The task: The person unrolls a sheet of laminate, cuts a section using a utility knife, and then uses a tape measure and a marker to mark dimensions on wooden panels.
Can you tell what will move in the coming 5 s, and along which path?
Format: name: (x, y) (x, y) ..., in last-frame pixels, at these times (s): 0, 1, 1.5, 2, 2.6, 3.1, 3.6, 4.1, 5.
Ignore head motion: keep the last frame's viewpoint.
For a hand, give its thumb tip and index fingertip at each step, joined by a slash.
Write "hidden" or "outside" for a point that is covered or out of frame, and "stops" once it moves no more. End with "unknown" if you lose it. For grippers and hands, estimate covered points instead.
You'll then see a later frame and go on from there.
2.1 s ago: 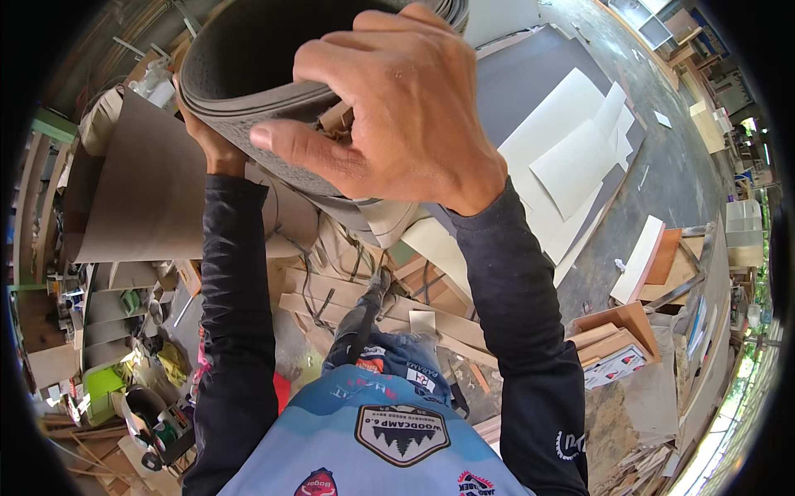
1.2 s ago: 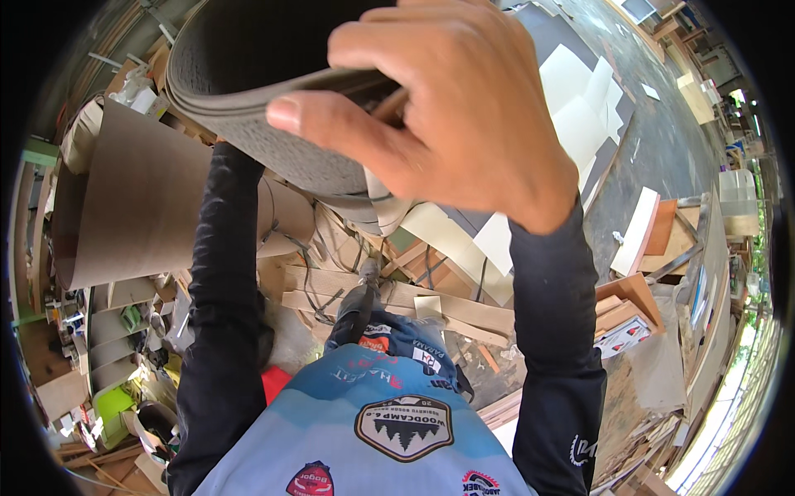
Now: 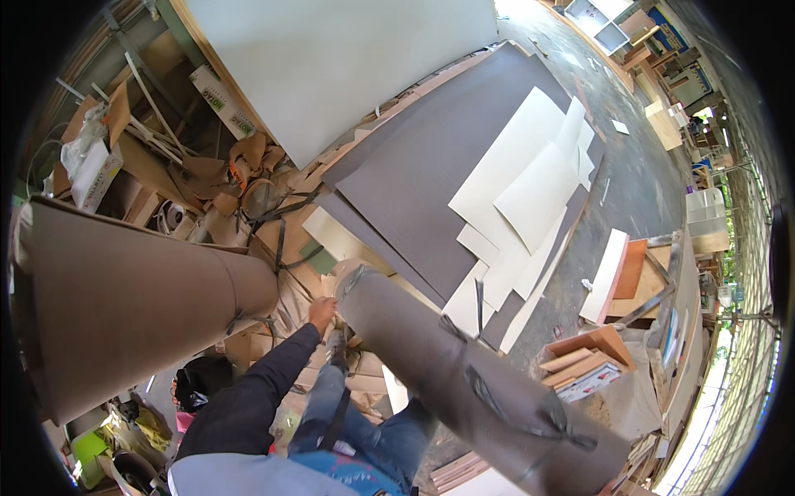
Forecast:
gray-brown laminate roll: (466, 378) (440, 365) (434, 320) (423, 281) (421, 264) (410, 252) (406, 250) (408, 257) (412, 260)
taped brown cardboard end wrap: (344, 275) (343, 277) (296, 219) (316, 199) (347, 185) (341, 190) (343, 195) (351, 194) (342, 192)
black plastic tie string: (482, 391) (478, 380) (458, 315) (454, 280) (465, 267) (460, 264) (456, 262) (452, 263) (458, 267)
black plastic tie string: (562, 434) (543, 414) (522, 363) (505, 328) (501, 305) (488, 299) (480, 298) (476, 297) (485, 303)
left hand: (332, 300)/(336, 302) (343, 268)/(322, 266) (300, 205)/(288, 206) (323, 191)/(307, 183) (354, 182)/(337, 174) (341, 165)/(339, 162) (342, 183)/(339, 176) (361, 193)/(348, 183) (344, 179)/(339, 178)
right hand: (603, 485)/(613, 485) (576, 480)/(567, 482) (546, 409)/(541, 407) (523, 361)/(521, 362) (394, 283)/(395, 256) (383, 264)/(396, 236) unknown

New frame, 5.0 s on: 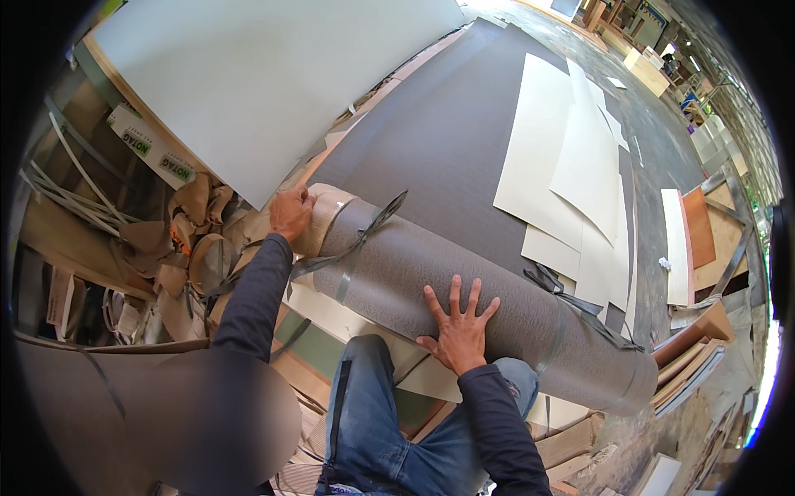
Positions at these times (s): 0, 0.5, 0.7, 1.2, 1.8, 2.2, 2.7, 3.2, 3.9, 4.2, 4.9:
gray-brown laminate roll: (472, 308) (471, 299) (472, 298) (472, 293) (475, 282) (472, 301) (466, 307) (467, 316) (476, 318) (496, 332) (500, 335)
taped brown cardboard end wrap: (317, 219) (319, 213) (317, 217) (308, 222) (316, 209) (309, 222) (304, 231) (305, 225) (295, 218) (314, 218) (310, 220)
black plastic tie string: (556, 295) (559, 290) (559, 286) (558, 288) (563, 279) (559, 293) (559, 306) (562, 314) (546, 308) stops
black plastic tie string: (621, 345) (620, 339) (620, 329) (616, 333) (624, 318) (629, 342) (624, 360) (631, 369) stops
left hand: (314, 195)/(306, 197) (320, 189)/(315, 187) (322, 201)/(316, 194) (305, 253)/(288, 208) (298, 207)/(307, 173) (310, 208)/(303, 202) (302, 200)/(290, 207) (311, 220)/(304, 217) (307, 200)/(301, 204) (324, 189)/(311, 195) (343, 171)/(330, 186)
right hand: (421, 340)/(429, 290) (426, 329)/(434, 276) (426, 328)/(435, 272) (429, 324)/(440, 263) (432, 307)/(451, 248) (411, 326)/(430, 266) (394, 324)/(413, 262) (388, 336)/(406, 278) (380, 332)/(400, 274) (388, 332)/(409, 274) (381, 328)/(404, 271)

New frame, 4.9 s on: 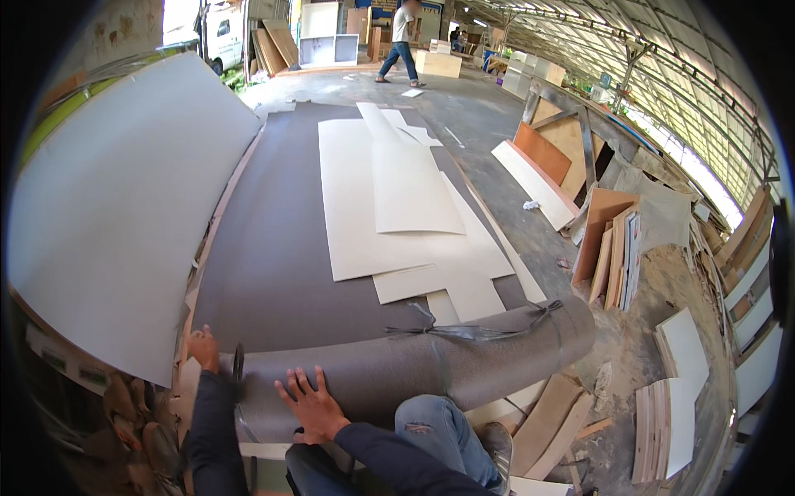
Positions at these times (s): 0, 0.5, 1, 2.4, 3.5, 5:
gray-brown laminate roll: (404, 378) (353, 377) (328, 368) (318, 397) (346, 400) (364, 414)
taped brown cardboard end wrap: (205, 378) (204, 387) (205, 371) (216, 403) (201, 401) (206, 419)
black plastic tie string: (431, 331) (415, 328) (399, 318) (404, 345) (445, 359) (458, 387)
black plastic tie string: (544, 312) (519, 321) (472, 312) (478, 346) (544, 363) (555, 382)
left hand: (205, 326)/(203, 342) (239, 491)/(227, 487) (218, 474)/(206, 477) (170, 375)/(164, 367) (177, 375)/(183, 391) (196, 375)/(200, 380)
right hand: (297, 434)/(279, 381) (292, 425)/(283, 365) (287, 376)/(285, 327) (301, 437)/(293, 400) (311, 402)/(333, 368) (319, 398)/(334, 384)

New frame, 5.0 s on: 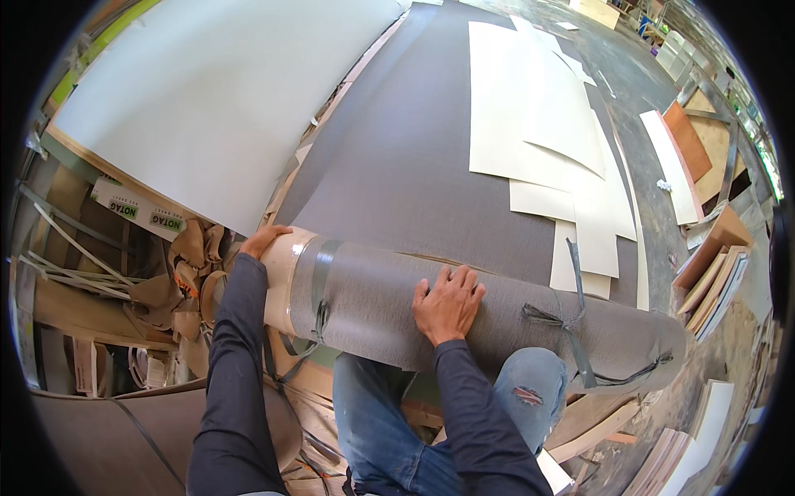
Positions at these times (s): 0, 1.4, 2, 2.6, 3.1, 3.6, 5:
gray-brown laminate roll: (466, 316) (452, 320) (486, 311) (513, 287) (540, 289) (542, 288) (517, 299)
taped brown cardboard end wrap: (283, 275) (198, 343) (242, 326) (255, 319) stops
black plastic tie string: (569, 325) (571, 331) (556, 274) (576, 232) (545, 233) (537, 237) (547, 255)
black plastic tie string: (652, 366) (640, 400) (666, 349) (667, 293) (667, 281) (670, 273) (664, 300)
left hand: (289, 228)/(291, 234) (142, 350)/(146, 355) (260, 321)/(228, 300) (395, 297)/(370, 234) (390, 282)/(368, 219) (491, 245)/(471, 225) (513, 275)/(492, 246)
right hand: (427, 282)/(447, 273) (424, 282)/(445, 275) (423, 287)/(448, 264) (506, 244)/(519, 234) (620, 309)/(633, 294) (618, 307)/(629, 297) (585, 244)/(590, 247)

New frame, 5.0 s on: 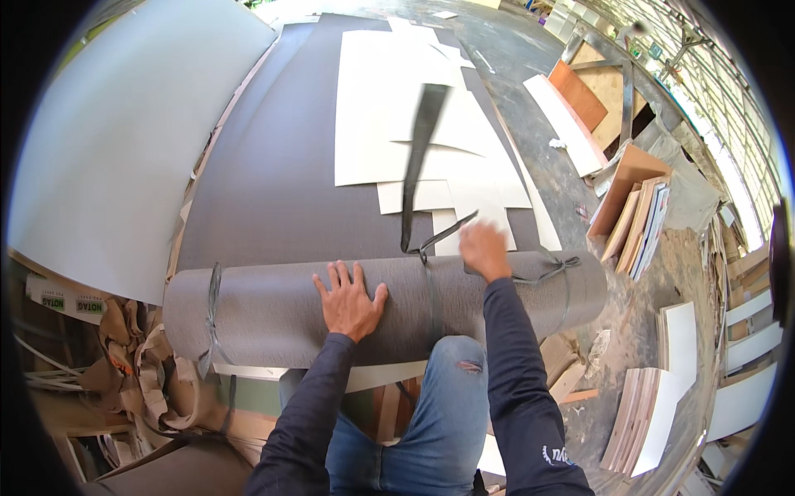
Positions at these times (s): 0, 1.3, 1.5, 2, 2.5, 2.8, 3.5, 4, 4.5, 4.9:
gray-brown laminate roll: (391, 308) (380, 310) (381, 312) (380, 310) (379, 310) (385, 308) (408, 310) (406, 308) stops
black plastic tie string: (422, 252) (424, 241) (412, 232) (417, 251) (384, 259) (379, 280) (337, 313) stops
black plastic tie string: (562, 265) (562, 265) (562, 265) (562, 265) (562, 265) (562, 265) (544, 277) (530, 246) (559, 261) (557, 253)
right hand: (450, 232)/(460, 233) (421, 226)/(422, 233) (403, 232)/(404, 234) (417, 224)/(426, 209) (373, 281)/(372, 286) (353, 363)/(357, 370) (541, 249)/(547, 237) (521, 201)/(528, 195) (561, 263)/(563, 265) (564, 257)/(564, 262)

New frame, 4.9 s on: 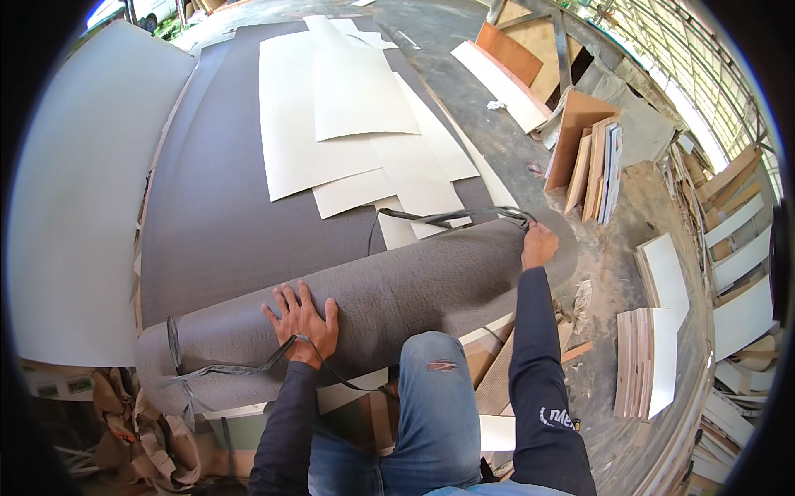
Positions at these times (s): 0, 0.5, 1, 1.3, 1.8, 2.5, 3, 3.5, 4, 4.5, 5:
gray-brown laminate roll: (363, 312) (365, 309) (372, 307) (372, 306) (367, 310) (362, 310) (356, 315) (357, 313) (304, 325) stops
black plastic tie string: (291, 341) (291, 341) (291, 341) (291, 341) (291, 341) (291, 341) (291, 341) (291, 341) (291, 341) (280, 418) (274, 402)
black plastic tie string: (519, 218) (514, 217) (529, 214) (540, 226) (517, 207) (513, 231) (537, 277) (450, 203) stops
left hand: (328, 303)/(298, 285) (323, 305)/(295, 286) (326, 308)/(295, 287) (326, 307)/(293, 287) (329, 302)/(297, 283) (327, 300)/(294, 282) (331, 301)/(299, 283) (331, 300)/(299, 281) (336, 297)/(302, 279) (341, 413)/(343, 383) (180, 387)/(175, 377)
right hand: (529, 220)/(530, 225) (521, 226)/(521, 226) (534, 206)/(528, 219) (555, 199)/(544, 209) (513, 196)/(516, 203) (530, 243)/(534, 244) (573, 363)/(561, 369) (635, 340)/(633, 345) (397, 277)/(400, 257) (266, 325)/(269, 283) (259, 326)/(267, 284)

